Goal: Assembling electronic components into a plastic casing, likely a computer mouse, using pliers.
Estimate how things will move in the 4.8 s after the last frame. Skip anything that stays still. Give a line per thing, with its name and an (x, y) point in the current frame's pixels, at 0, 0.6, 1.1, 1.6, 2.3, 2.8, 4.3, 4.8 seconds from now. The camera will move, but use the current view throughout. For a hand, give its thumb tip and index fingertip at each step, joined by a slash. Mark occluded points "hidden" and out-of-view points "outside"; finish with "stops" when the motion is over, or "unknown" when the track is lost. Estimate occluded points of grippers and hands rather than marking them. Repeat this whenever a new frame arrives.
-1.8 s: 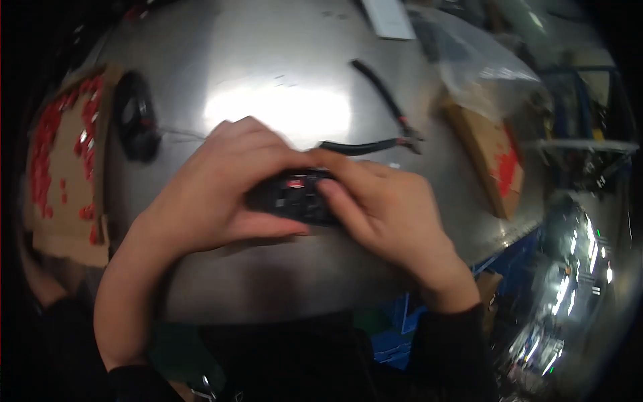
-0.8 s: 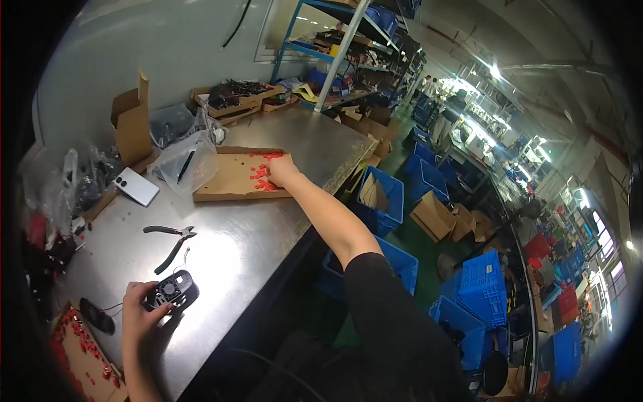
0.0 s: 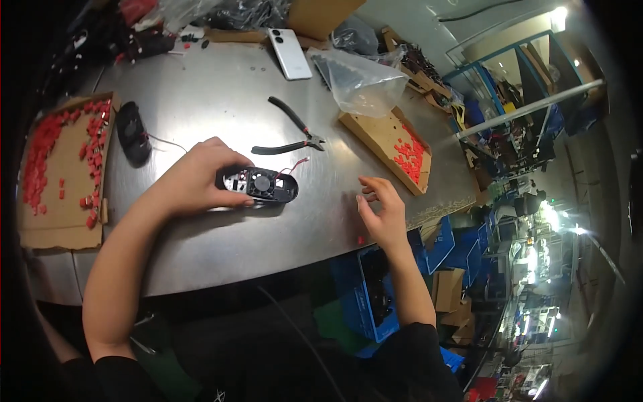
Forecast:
black oval plastic casing with fan: (258, 185) (260, 183) (261, 185) (255, 184) (216, 176) (249, 186) (274, 208) (283, 209)
black-handled cutting pliers: (295, 134) (295, 134) (295, 134) (295, 134) (295, 134) (287, 134) (313, 164) (310, 185)
small square red clip: (361, 240) (363, 238) (343, 213) (245, 174) hidden hidden (261, 198) (268, 196)
left hand: (245, 204)/(247, 170) (248, 204)/(248, 168) (249, 202)/(248, 166) (248, 203)/(248, 170) (226, 200)/(224, 169) (238, 205)/(236, 168) (267, 230)/(267, 196) (266, 230)/(269, 194)
right hand: (359, 200)/(360, 180) (369, 243)/(369, 232) (351, 218)/(350, 207) (260, 179)/(263, 169) (233, 185)/(243, 177) (293, 138)/(297, 129) (358, 139)/(299, 150) (386, 210)/(340, 183)

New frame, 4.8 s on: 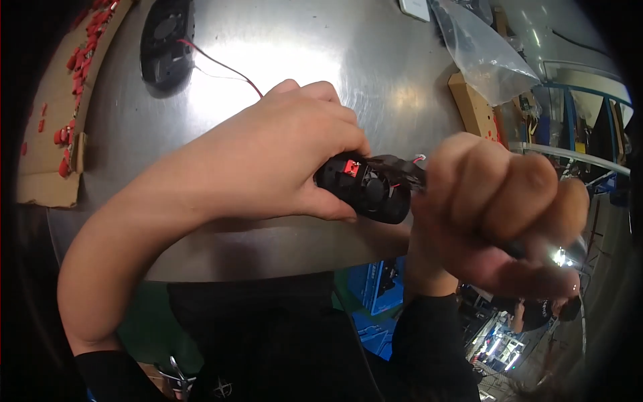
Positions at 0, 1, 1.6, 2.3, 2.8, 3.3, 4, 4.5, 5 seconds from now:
black oval plastic casing with fan: (364, 188) (342, 181) (297, 145) (357, 147) (350, 118) (341, 149) (340, 155) (347, 157) (349, 161)
black-handled cutting pliers: (452, 196) (462, 188) (385, 122) hidden hidden (376, 185) (384, 202) (391, 205) (402, 209)
small square red clip: (352, 168) (339, 161) hidden hidden hidden (322, 131) (320, 137) (328, 141) (333, 144)
left hand: (330, 211)/(348, 159) (326, 207)/(346, 154) (305, 190)/(327, 130) (345, 179)/(360, 149) (345, 159)/(344, 114) (295, 160)/(324, 116) (288, 140)/(300, 123) (288, 152)/(313, 119) (323, 192)/(341, 129)
right hand: (555, 313)/(520, 238) (523, 220)/(428, 166) (427, 171)/(372, 136) (443, 150)/(441, 123) (350, 163)/(374, 96) (345, 185)/(354, 128) (349, 191)/(358, 134) (355, 192)/(364, 139) (357, 200)/(365, 136)

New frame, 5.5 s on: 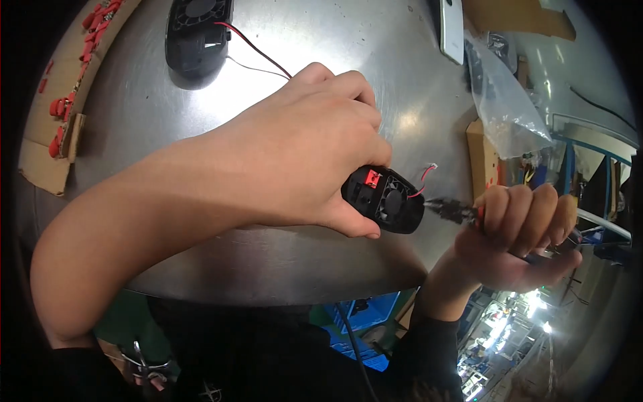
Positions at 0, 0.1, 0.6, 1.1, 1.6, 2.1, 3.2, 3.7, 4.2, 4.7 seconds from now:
black oval plastic casing with fan: (385, 198) (385, 199) (390, 197) (389, 196) (390, 198) (390, 196) (382, 190) (375, 189) (375, 173) (416, 144)
black-handled cutting pliers: (480, 218) (473, 219) (488, 228) (494, 221) (489, 224) (474, 216) (485, 218) (449, 127) stops
small square red clip: (373, 179) (372, 180) (374, 177) (371, 178) (375, 177) (376, 177) (368, 172) (356, 170) (362, 154) hidden
left hand: (351, 222)/(360, 170) (353, 222)/(359, 172) (360, 214)/(355, 173) (354, 217)/(352, 174) (360, 214)/(358, 174) (365, 214)/(358, 172) (363, 216)/(359, 169) (350, 217)/(359, 157) (340, 185)/(352, 136) (392, 147)/(383, 119)
right hand: (578, 264)/(553, 231) (597, 267)/(558, 242) (572, 301)/(520, 233) (587, 253)/(527, 215) (593, 262)/(535, 206) (579, 302)/(552, 170) (561, 237)/(537, 165) (408, 148)/(456, 87) (368, 215)/(382, 159) (397, 204)/(420, 127)

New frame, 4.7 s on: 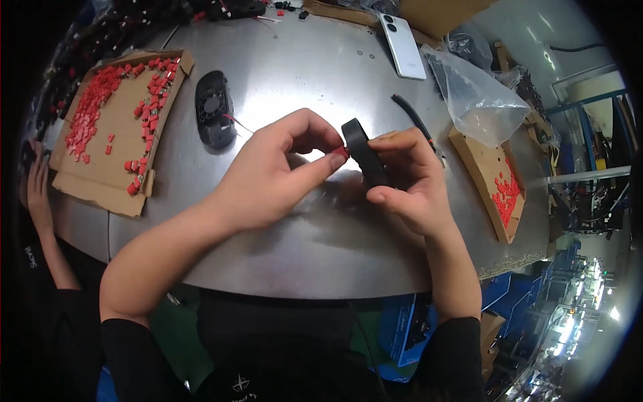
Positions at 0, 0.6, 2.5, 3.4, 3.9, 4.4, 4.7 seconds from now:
black oval plastic casing with fan: (366, 158) (365, 173) (353, 178) (338, 195) (336, 195) stops
small square red clip: hidden hidden (340, 158) (324, 179) stops
left hand: (342, 164)/(337, 149) (333, 168)/(338, 146) (322, 170)/(332, 111) (304, 181)/(322, 169) (312, 183)/(320, 168) (315, 185)/(323, 167) (315, 213)/(326, 168)
right hand: (360, 204)/(371, 145) (396, 186)/(357, 159) (341, 214)/(359, 167) (345, 222)/(336, 182) (348, 225)/(337, 181) (345, 226)/(335, 184) (341, 224)/(335, 181)

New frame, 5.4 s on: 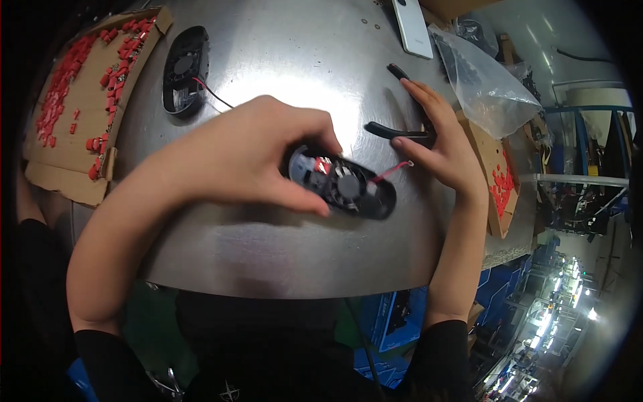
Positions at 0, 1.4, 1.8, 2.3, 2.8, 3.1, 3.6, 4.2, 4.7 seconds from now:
black oval plastic casing with fan: (341, 182) (373, 220) (372, 221) (372, 223) (350, 154) (354, 143) (437, 133) (337, 107) (345, 109)
black-handled cutting pliers: (414, 119) (439, 246) (432, 224) (472, 217) (390, 187) (391, 180) (452, 175) (398, 142) hidden
small square red clip: (321, 165) hidden hidden (357, 212) (324, 135) (323, 121) (381, 110) (430, 104) (430, 104)
red cylindrical switch component: hidden hidden hidden hidden hidden hidden (370, 142) (355, 144) (493, 141)
left hand: (319, 218)/(331, 163) (354, 249)/(356, 200) (356, 246)/(354, 199) (355, 247)/(353, 200) (329, 178)/(347, 111) (304, 149)/(331, 109) (328, 145)/(356, 115) (362, 166)/(408, 153) (451, 255)/(473, 236)
right hand: (403, 146)/(408, 82) (485, 360)/(507, 171) (486, 362)/(480, 132) (493, 303)/(515, 169) (353, 189)/(375, 127) (354, 180)/(383, 118) (460, 103)/(421, 108) (338, 140)/(356, 82) (347, 144)/(359, 77)

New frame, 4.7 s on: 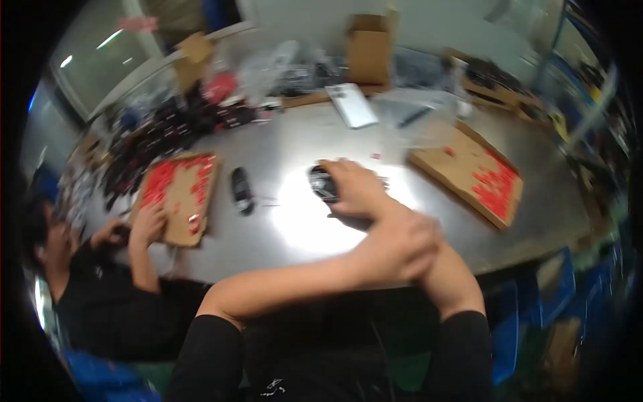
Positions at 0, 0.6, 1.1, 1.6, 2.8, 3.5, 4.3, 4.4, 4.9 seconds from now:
black oval plastic casing with fan: (323, 184) (321, 184) (327, 182) (326, 170) (305, 207) (306, 207) (314, 214) stops
red cylindrical switch component: hidden hidden hidden (280, 171) (294, 201) (297, 201) (307, 203) stops
left hand: (425, 253)/(436, 231) (167, 183)/(165, 169) (196, 190)/(196, 177) (271, 175)/(274, 163) (282, 200)/(293, 193) (283, 195)/(293, 192) (294, 205)/(302, 201) stops
right hand: (334, 204)/(324, 162) (330, 199)/(323, 160) (332, 200)/(325, 161) (320, 189)/(326, 143) (304, 226)/(295, 184) (308, 225)/(299, 187) (320, 230)/(307, 197) stops

